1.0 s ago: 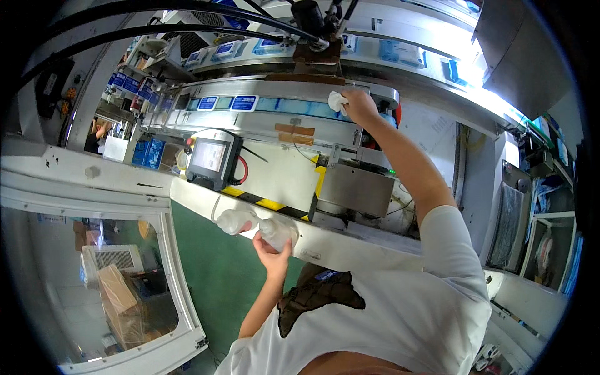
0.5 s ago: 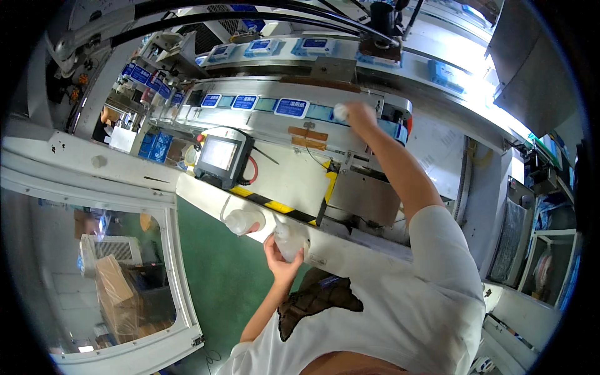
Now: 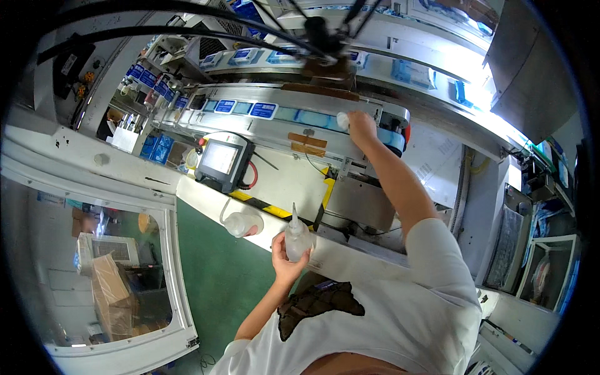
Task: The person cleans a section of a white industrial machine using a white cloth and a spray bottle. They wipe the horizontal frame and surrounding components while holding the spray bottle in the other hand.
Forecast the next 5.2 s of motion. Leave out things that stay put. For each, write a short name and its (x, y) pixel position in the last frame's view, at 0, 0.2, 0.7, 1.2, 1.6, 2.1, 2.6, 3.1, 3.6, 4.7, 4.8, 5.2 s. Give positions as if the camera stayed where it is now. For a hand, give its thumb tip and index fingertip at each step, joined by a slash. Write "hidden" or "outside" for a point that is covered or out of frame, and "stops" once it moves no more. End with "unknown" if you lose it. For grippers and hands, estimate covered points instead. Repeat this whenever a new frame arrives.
white cloth: (343, 121) (337, 122) (360, 129) (335, 125) (350, 127) (372, 122) (379, 132) (372, 123) (351, 128) (361, 126) (368, 117) (375, 124)
translucent squeeze bottle with pointed nozzle: (298, 240) (291, 244) (296, 243) (292, 246) (307, 231) (328, 160) (334, 148) (298, 210) (289, 249) (327, 188) (324, 170) (330, 144)
left hand: (308, 251)/(287, 232) (303, 254)/(281, 237) (307, 253)/(282, 236) (303, 256)/(279, 241) (316, 246)/(295, 229) (330, 173)/(315, 155) (334, 159)/(326, 140) (301, 222)/(293, 207) (303, 258)/(276, 244) (330, 201)/(314, 184) (330, 180)/(313, 163) (330, 154)/(323, 134)
right hand: (351, 124)/(349, 119) (344, 124)/(341, 119) (365, 128)/(362, 123) (345, 130)/(342, 125) (359, 126)/(356, 122) (378, 125)/(378, 121) (386, 137)/(385, 130) (379, 126)/(378, 121) (360, 128)/(357, 123) (369, 128)/(367, 121) (373, 123)/(375, 117) (381, 128)/(381, 123)

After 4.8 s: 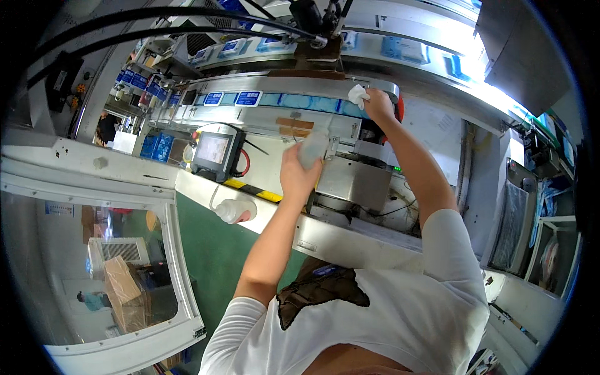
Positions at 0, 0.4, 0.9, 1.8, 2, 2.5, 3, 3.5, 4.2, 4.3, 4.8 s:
white cloth: (357, 95) (365, 101) (342, 107) (340, 109) (337, 122) (333, 101) (334, 120) (333, 102) (354, 99) (359, 102) (346, 106)
translucent squeeze bottle with pointed nozzle: (312, 150) (317, 123) (306, 145) (282, 224) (282, 225) (276, 229) (279, 226) (281, 226) (303, 126) stops
left hand: (319, 160)/(301, 144) (318, 134)/(309, 114) (308, 156)/(294, 144) (293, 236)/(269, 220) (291, 238)/(266, 223) (286, 238)/(263, 224) (289, 236)/(265, 222) (291, 235)/(267, 220) (304, 135)/(296, 117) (307, 130)/(301, 111) (307, 135)/(299, 116)
right hand: (363, 100)/(364, 94) (372, 105)/(371, 99) (352, 111)/(349, 106) (349, 112)/(345, 107) (347, 124)/(344, 119) (343, 105)/(340, 101) (343, 122)/(340, 116) (340, 103)/(336, 98) (361, 103)/(361, 96) (367, 105)/(365, 98) (358, 111)/(354, 104)

